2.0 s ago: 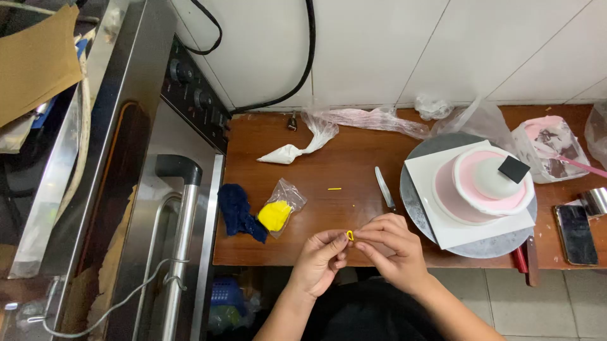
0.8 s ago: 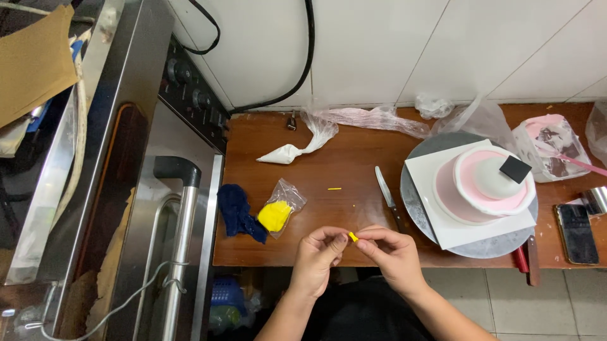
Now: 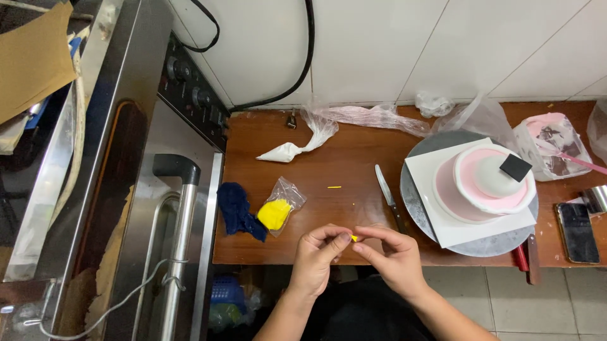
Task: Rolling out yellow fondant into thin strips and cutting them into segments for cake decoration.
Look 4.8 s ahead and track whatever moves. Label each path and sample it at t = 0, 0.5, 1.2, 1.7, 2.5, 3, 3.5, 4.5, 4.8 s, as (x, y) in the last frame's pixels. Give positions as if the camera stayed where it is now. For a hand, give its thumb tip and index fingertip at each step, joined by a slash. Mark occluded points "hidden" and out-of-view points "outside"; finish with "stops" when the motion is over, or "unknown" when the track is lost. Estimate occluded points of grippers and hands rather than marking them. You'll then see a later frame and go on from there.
right hand: (356, 252)/(354, 232) (356, 249)/(353, 234) (357, 251)/(352, 237) (356, 252)/(354, 233) (360, 250)/(358, 232) (365, 243)/(356, 231) (363, 241)/(359, 232) (370, 225)/(355, 228) (355, 244)/(354, 222)

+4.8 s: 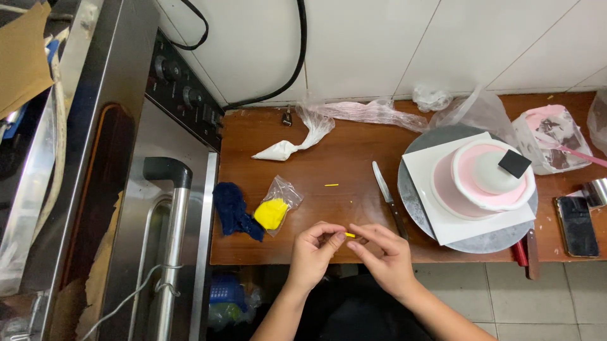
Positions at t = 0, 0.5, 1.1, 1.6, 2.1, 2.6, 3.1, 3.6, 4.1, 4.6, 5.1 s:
small yellow fondant piece: (350, 235) (354, 230) (357, 225) (357, 227) (358, 226) (360, 227) (359, 227) (359, 227) (359, 228) (360, 229) (364, 222)
left hand: (343, 237)/(345, 233) (350, 232)/(350, 229) (352, 226)/(354, 225) (352, 229)/(353, 227) (350, 228)/(353, 225) (351, 230)/(353, 227) (353, 230)/(356, 226) (355, 229)/(357, 223) (356, 229)/(357, 223) (355, 230)/(358, 223) (319, 196)/(318, 186)
right hand: (350, 249)/(348, 227) (355, 241)/(352, 225) (361, 233)/(356, 225) (355, 240)/(353, 221) (363, 235)/(361, 222) (358, 236)/(361, 218) (374, 226)/(361, 222) (372, 230)/(360, 224) (371, 230)/(359, 228) (373, 224)/(358, 232) (374, 224)/(364, 221)

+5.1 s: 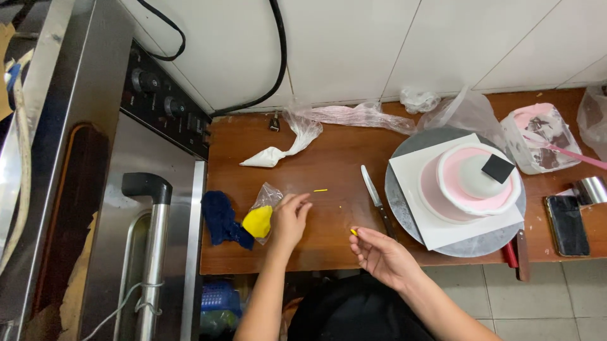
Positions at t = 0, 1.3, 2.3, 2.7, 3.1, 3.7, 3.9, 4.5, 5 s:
small yellow fondant piece: (354, 231) (353, 235) (348, 238) (349, 239) stops
short thin yellow fondant strip: (321, 190) (338, 237) (340, 239) (341, 239) (340, 240) (337, 240) (336, 242) (338, 243) (337, 248)
left hand: (309, 206)/(307, 196) (336, 241)/(334, 240) (340, 239)/(339, 238) (340, 239)/(339, 238) (341, 239)/(339, 238) (336, 243)/(335, 238) (334, 243)/(333, 237) (341, 246)/(340, 238) (344, 249)/(341, 239)
right hand: (364, 233)/(354, 231) (351, 239)/(353, 233) (346, 242)/(350, 235) (345, 243)/(347, 233) (345, 243)/(344, 236) (345, 243)/(347, 234) (345, 244)/(349, 234) (350, 243)/(351, 242) (350, 247)/(347, 242)

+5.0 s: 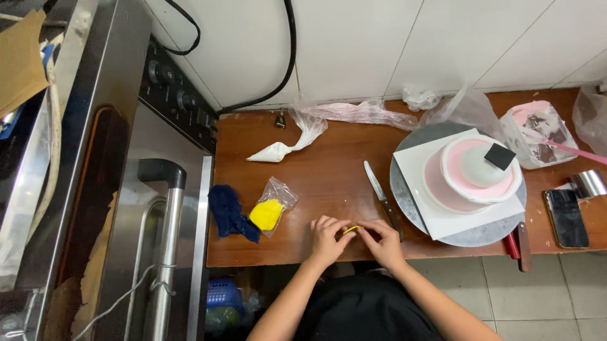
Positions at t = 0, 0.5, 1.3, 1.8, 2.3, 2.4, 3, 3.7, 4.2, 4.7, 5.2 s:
small yellow fondant piece: (358, 227) (364, 225) hidden hidden hidden hidden hidden (340, 247) (318, 256) (317, 252) (316, 248)
short thin yellow fondant strip: (348, 230) (328, 205) (318, 202) stops
plastic bag of yellow fondant: (270, 208) (270, 208) (286, 215) (313, 241) (319, 253) (319, 253) (325, 261) (257, 211) (251, 220) stops
left hand: (354, 234)/(350, 224) (329, 206)/(326, 203) (288, 227)/(273, 204) (311, 259)/(304, 225) (313, 267)/(316, 235) (315, 267)/(318, 234) (321, 273)/(321, 245) (261, 226)/(243, 203) (293, 219)/(331, 204) (291, 219)/(333, 203) (279, 221)/(325, 197)
right hand: (360, 231)/(357, 226) (362, 230)/(363, 223) (344, 229)/(343, 224) (340, 238)/(335, 233) (333, 261)/(324, 248) (332, 262)/(324, 249) (333, 259)/(332, 254) (347, 248)/(340, 245) (326, 287)/(306, 264) (316, 309)/(307, 256) (324, 296)/(320, 233)

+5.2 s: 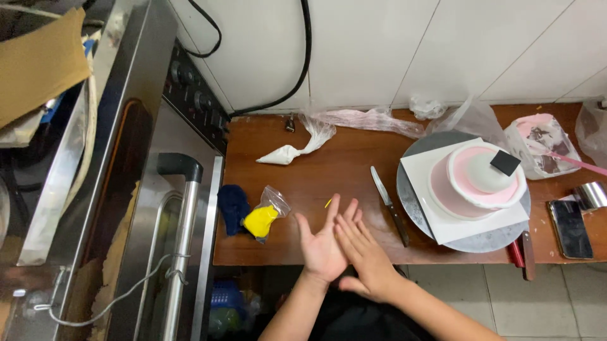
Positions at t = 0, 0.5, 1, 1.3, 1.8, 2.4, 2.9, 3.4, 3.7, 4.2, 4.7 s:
small yellow fondant piece: (330, 244) (330, 239) (332, 232) (328, 233) (322, 235) (326, 254) (344, 232) (344, 229) stops
left hand: (295, 216)/(340, 195) (292, 211)/(334, 187) (300, 211)/(344, 193) (304, 208)/(349, 193) (291, 202)/(334, 182) (300, 220)/(342, 207) (316, 239)/(315, 231) (309, 236)/(298, 224) (309, 236)/(298, 224) (309, 236)/(299, 225) (342, 256)/(339, 229)
right hand: (339, 288)/(335, 228) (338, 306)/(328, 241) (338, 283)/(332, 222) (336, 287)/(329, 226) (340, 291)/(331, 240) (341, 266)/(331, 248) (356, 237)/(346, 226) (342, 258)/(348, 228) (336, 260)/(346, 226) (340, 264)/(349, 230) (346, 256)/(354, 225)

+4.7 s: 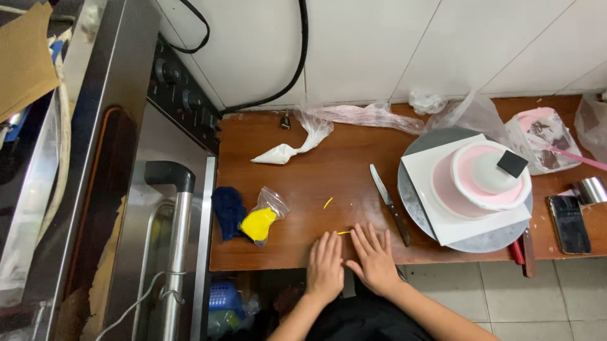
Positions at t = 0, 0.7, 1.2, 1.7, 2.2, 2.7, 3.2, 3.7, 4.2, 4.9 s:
small yellow fondant piece: (344, 232) (351, 231) (356, 231) (347, 231) (349, 220) (349, 226) (349, 230) (348, 222) (345, 233) (346, 230)
left hand: (342, 263)/(338, 236) (358, 260)/(345, 231) (352, 266)/(343, 231) (354, 268)/(341, 232) (355, 242)/(340, 215) (354, 259)/(340, 224) (357, 255)/(335, 225) (354, 250)/(333, 220) (351, 279)/(344, 242) (354, 264)/(338, 232)
right hand: (346, 263)/(353, 230) (347, 266)/(352, 233) (344, 268)/(350, 232) (346, 269)/(356, 228) (344, 253)/(356, 217) (349, 259)/(358, 223) (351, 260)/(361, 225) (348, 254)/(359, 219) (344, 280)/(348, 239) (338, 270)/(344, 229)

